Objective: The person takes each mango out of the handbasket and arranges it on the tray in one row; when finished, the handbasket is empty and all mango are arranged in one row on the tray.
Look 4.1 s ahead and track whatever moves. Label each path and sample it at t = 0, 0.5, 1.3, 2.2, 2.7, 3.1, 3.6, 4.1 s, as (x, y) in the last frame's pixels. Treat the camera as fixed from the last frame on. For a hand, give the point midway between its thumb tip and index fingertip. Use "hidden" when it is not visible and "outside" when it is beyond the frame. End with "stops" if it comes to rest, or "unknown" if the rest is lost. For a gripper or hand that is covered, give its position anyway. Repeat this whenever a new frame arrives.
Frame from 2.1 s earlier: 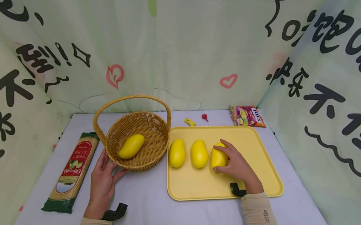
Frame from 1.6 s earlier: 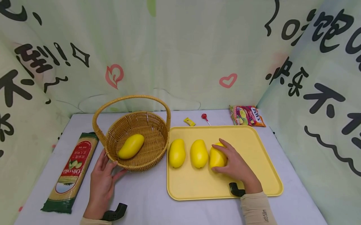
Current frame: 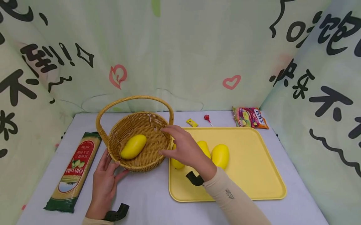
right hand: (166, 141) (141, 141) (137, 150) (138, 154) (139, 153) (138, 149) (138, 148) (142, 147)

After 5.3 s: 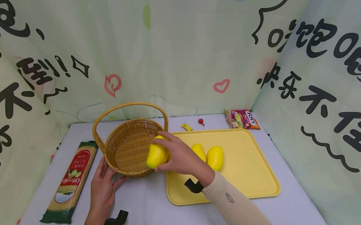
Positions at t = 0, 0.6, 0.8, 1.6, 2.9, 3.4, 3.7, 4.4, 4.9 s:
yellow mango with greenish tip: (158, 152) (190, 153) (199, 157) (217, 157) (232, 155) (234, 157) (233, 158) stops
right hand: (159, 154) (191, 157) (201, 160) (219, 160) (233, 156) (234, 158) stops

